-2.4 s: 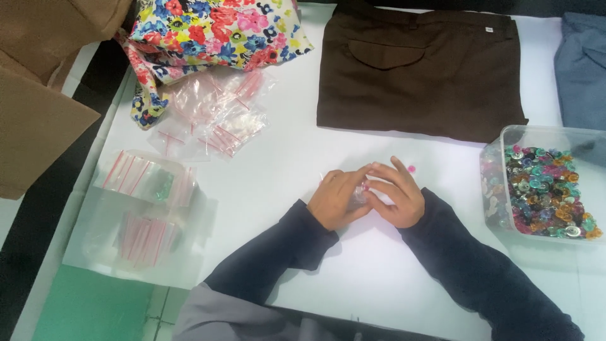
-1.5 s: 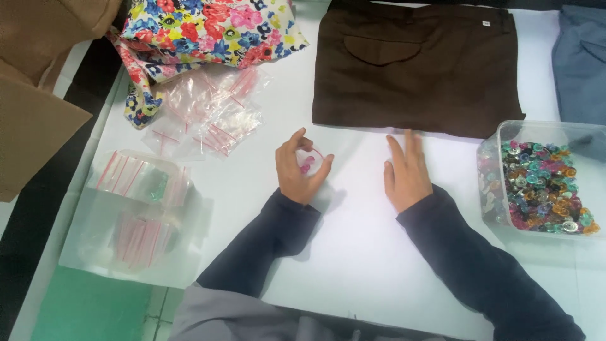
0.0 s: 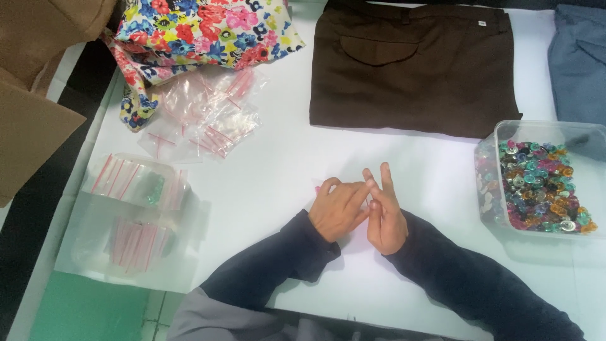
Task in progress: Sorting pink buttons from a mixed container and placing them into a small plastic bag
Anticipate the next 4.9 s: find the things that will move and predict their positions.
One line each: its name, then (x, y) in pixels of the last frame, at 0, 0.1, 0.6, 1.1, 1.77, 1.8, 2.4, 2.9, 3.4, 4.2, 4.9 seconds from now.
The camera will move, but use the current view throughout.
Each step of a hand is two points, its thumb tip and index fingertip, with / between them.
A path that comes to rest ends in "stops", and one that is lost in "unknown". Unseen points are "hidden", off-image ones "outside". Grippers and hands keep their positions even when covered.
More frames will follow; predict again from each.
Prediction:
small clear zip bag with pink buttons: (320, 189) (318, 187) (327, 194) (339, 179) (359, 176) (362, 173) (362, 156) (363, 166) (365, 171) (367, 170) (360, 174)
left hand: (371, 205)/(373, 181) (370, 201)/(373, 180) (376, 212)/(369, 177) (356, 185)/(334, 149) (363, 198)/(329, 153) (355, 191)/(329, 150) (343, 167)/(344, 162) (353, 181)/(352, 169) (359, 190)/(356, 173) (356, 187)/(355, 174) (354, 186)/(355, 183)
right hand: (373, 200)/(366, 188) (371, 200)/(364, 188) (367, 197)/(363, 175) (371, 187)/(367, 165) (361, 185)/(356, 179) (365, 181)/(358, 177) (370, 169)/(367, 161) (357, 178)/(359, 167) (358, 179)/(360, 174) (365, 175)/(364, 175) (358, 180)/(357, 177)

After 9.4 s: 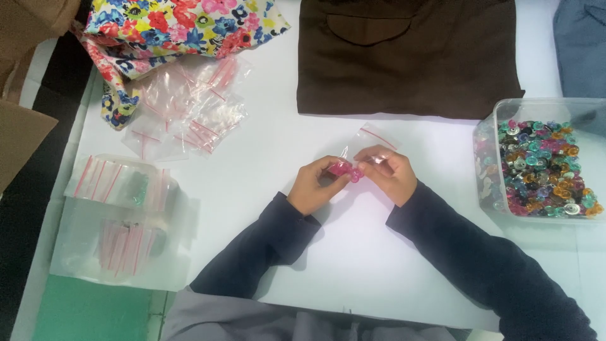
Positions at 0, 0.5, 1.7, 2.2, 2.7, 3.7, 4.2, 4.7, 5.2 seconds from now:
small clear zip bag with pink buttons: (360, 157) (359, 158) (353, 179) (355, 181) (353, 189) (347, 186) (351, 180) stops
left hand: (351, 177)/(350, 166) (352, 177)/(351, 166) (337, 159)/(337, 157) (338, 159)/(337, 161) (347, 169)/(346, 171) (341, 163)/(339, 163) (336, 159)/(334, 161) stops
right hand: (358, 162)/(358, 160) (359, 163)/(357, 161) (369, 153)/(369, 157) (371, 157)/(373, 161) (354, 170)/(356, 170) (362, 162)/(363, 163) (370, 154)/(368, 156) stops

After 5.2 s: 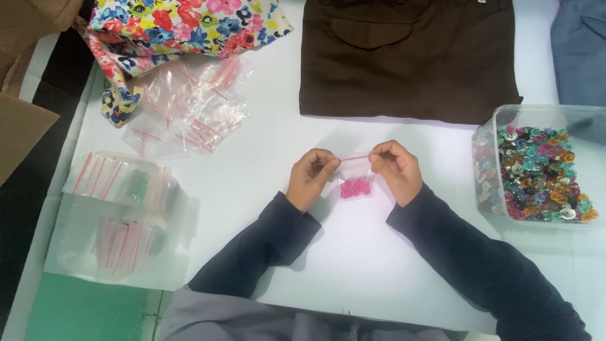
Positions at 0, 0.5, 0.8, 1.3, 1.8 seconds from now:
small clear zip bag with pink buttons: (354, 179) (356, 183) (344, 191) (249, 215) (38, 237)
left hand: (338, 161)/(336, 160) (344, 169)/(340, 164) (339, 169)/(337, 166) (229, 222)/(225, 212) (29, 235)/(22, 236)
right hand: (372, 155)/(371, 157) (358, 164)/(360, 158) (348, 170)/(347, 164) (250, 199)/(243, 196) (74, 228)/(34, 198)

